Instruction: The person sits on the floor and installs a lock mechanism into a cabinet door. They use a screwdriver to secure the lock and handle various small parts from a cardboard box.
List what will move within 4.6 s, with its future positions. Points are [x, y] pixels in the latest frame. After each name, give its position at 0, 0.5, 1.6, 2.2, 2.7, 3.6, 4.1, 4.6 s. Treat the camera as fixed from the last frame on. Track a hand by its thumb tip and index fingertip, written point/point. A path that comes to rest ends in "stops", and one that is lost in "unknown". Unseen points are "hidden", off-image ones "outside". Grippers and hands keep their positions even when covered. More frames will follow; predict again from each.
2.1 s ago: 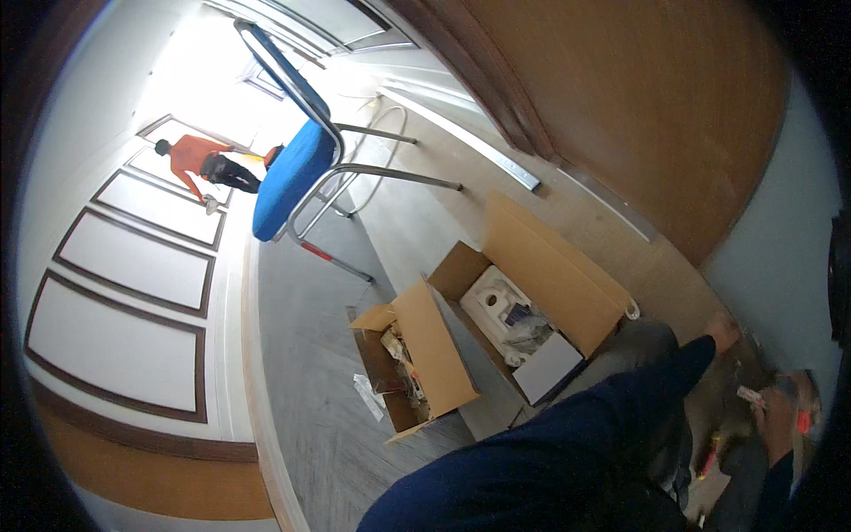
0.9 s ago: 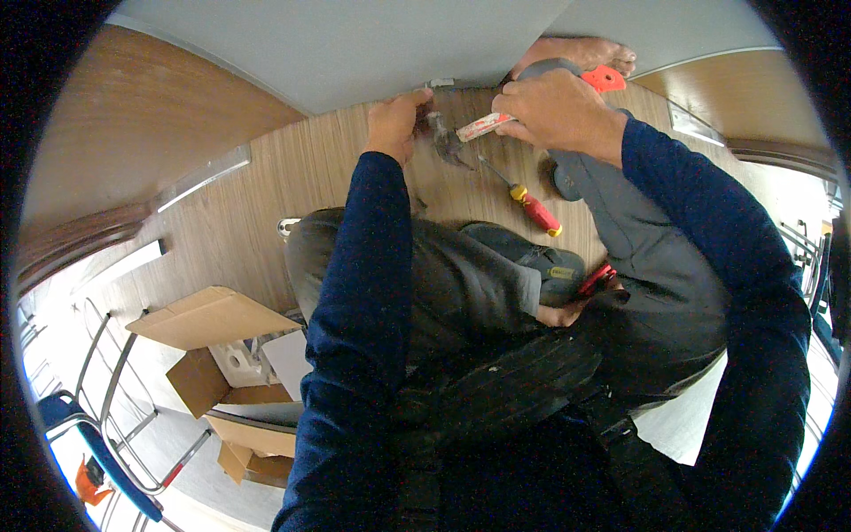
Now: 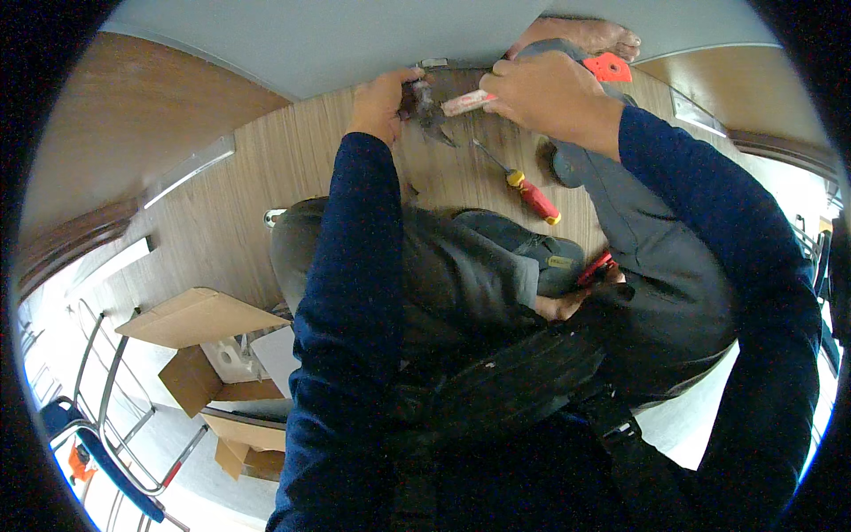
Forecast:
claw hammer with red and black handle: [503, 93] [505, 99] [510, 102] [538, 102] [538, 95] [539, 97] [541, 94] [557, 151]
left hand: [419, 68]/[426, 77] [420, 71]/[425, 74] [418, 70]/[425, 77] [453, 72]/[460, 80] [453, 75]/[453, 79] [450, 62]/[461, 70] [454, 63]/[460, 69] [455, 70]/[461, 73]
right hand: [497, 110]/[503, 94] [495, 113]/[503, 97] [502, 111]/[514, 98] [525, 116]/[531, 100] [522, 109]/[528, 91] [528, 110]/[532, 95] [530, 106]/[535, 92] [554, 162]/[562, 142]

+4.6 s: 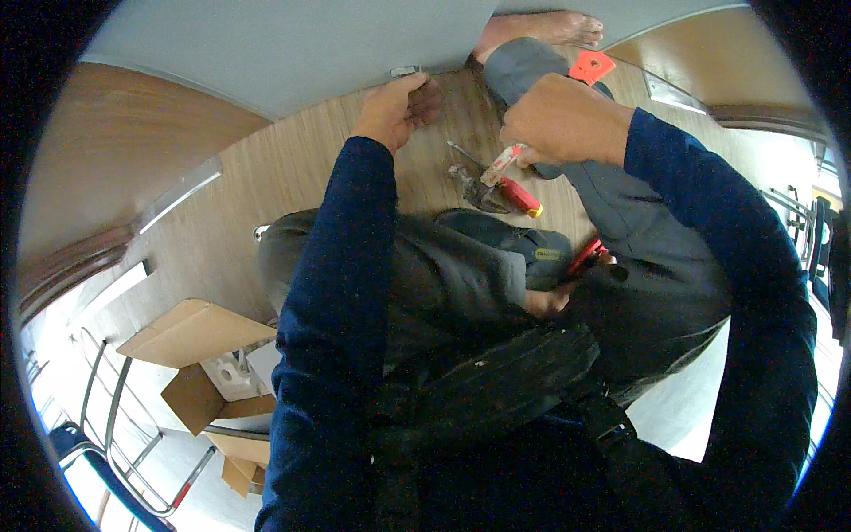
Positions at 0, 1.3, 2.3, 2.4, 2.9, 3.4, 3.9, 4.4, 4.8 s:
claw hammer with red and black handle: [525, 141] [543, 163] stops
red and yellow screwdriver: [505, 186] [505, 186] [486, 178] [475, 180] [458, 190] [468, 186] [466, 185] [475, 168] [484, 158]
left hand: [423, 76]/[429, 78] [319, 170]/[314, 164] [354, 195]/[336, 186] [317, 190]/[296, 183] [307, 214]/[281, 194] [291, 206]/[274, 198] [262, 233]/[251, 228] [360, 378]/[350, 366] [262, 394]/[251, 388]
right hand: [526, 152]/[532, 132] [520, 164]/[526, 136] [468, 176]/[479, 164] [455, 185]/[465, 173] [444, 192]/[454, 186] [451, 189]/[460, 187] [453, 187]/[465, 176] [471, 169]/[482, 163] [487, 156]/[493, 151]

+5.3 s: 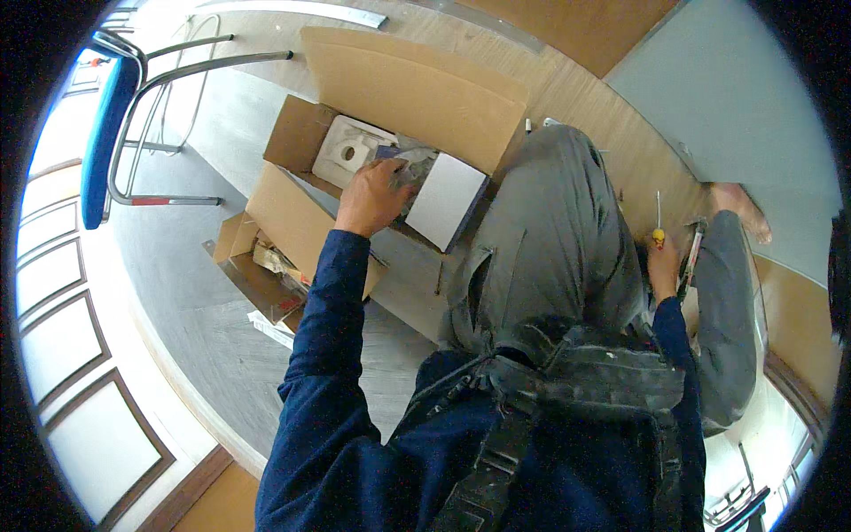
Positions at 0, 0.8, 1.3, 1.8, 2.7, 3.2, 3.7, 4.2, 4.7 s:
red and yellow screwdriver: [658, 237] [660, 240] [649, 227] [651, 223] [660, 218] [669, 212] [658, 193] stops
small metal screw: hidden hidden hidden [654, 175] [670, 169] [677, 167] [676, 159] stops
left hand: [410, 186]/[398, 161] [612, 186]/[600, 168] [602, 185]/[592, 166] [661, 165]/[657, 172] [669, 162]/[664, 168] [676, 163]/[669, 167] [675, 154]/[671, 162] [672, 163]/[671, 175] [674, 171]/[672, 178]
right hand: [649, 237]/[655, 238] [655, 239]/[657, 245] [646, 235]/[647, 234] [650, 230]/[647, 229] [659, 226]/[654, 225] [666, 219]/[666, 223] [658, 199]/[651, 198] [662, 196]/[664, 204] [657, 200]/[658, 207]

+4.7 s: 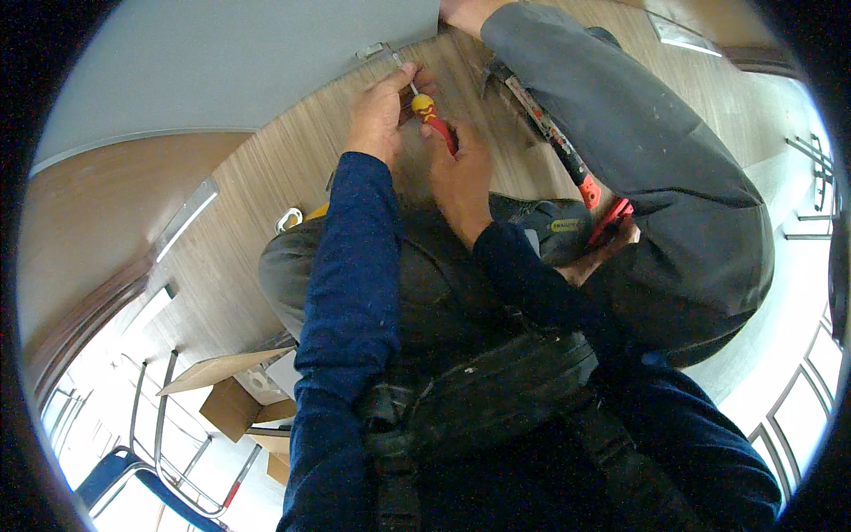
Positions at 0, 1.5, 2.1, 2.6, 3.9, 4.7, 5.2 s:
left hand: [408, 68]/[421, 69] [412, 69]/[423, 71] [407, 66]/[417, 68] [406, 68]/[418, 68] [405, 65]/[414, 68] [403, 61]/[407, 64] [400, 60]/[399, 59]
right hand: [425, 127]/[441, 121] [432, 127]/[450, 119] [439, 121]/[433, 125] [438, 114]/[429, 123] [424, 114]/[435, 109] stops

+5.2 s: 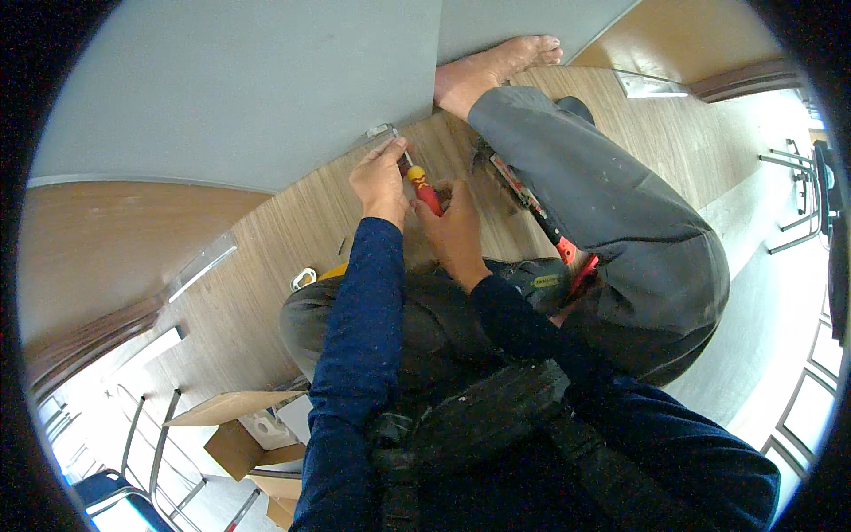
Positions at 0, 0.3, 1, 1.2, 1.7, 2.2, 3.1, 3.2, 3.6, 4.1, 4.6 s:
left hand: [400, 140]/[398, 138] [402, 137]/[399, 135] [396, 138]/[395, 136] [401, 138]/[399, 136] [410, 139]/[406, 148] [398, 141]/[404, 143] [397, 138]/[411, 133] [398, 137]/[413, 131] [407, 140]/[409, 143] [402, 138]/[415, 137] [407, 140]/[416, 143]
right hand: [420, 190]/[440, 183] [440, 183]/[420, 192] [433, 194]/[423, 203] [425, 197]/[431, 197] [427, 195]/[438, 187] [424, 189]/[432, 192] [429, 190]/[428, 199] [435, 187]/[428, 198] [437, 189]/[438, 185] [424, 200]/[434, 201] [440, 193]/[432, 197]

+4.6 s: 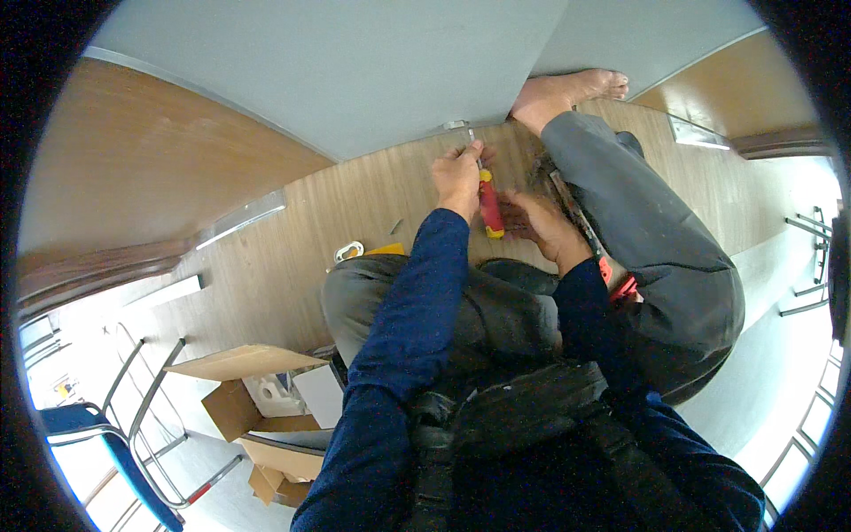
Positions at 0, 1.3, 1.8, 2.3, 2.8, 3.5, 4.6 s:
red and yellow screwdriver: [485, 181] [485, 181] [490, 180] [489, 181] [485, 181] [459, 188] [454, 186]
left hand: [477, 141]/[484, 147] [473, 140]/[481, 143] [470, 127]/[470, 129] [465, 129]/[476, 129] [469, 129]/[473, 132] [441, 134]/[445, 137] [436, 142]/[442, 146]
right hand: [500, 197]/[490, 199] [487, 206]/[490, 201] [488, 189]/[492, 197] [492, 192]/[499, 191] [480, 205]/[500, 194] [458, 204]/[467, 203] [458, 191]/[463, 196]

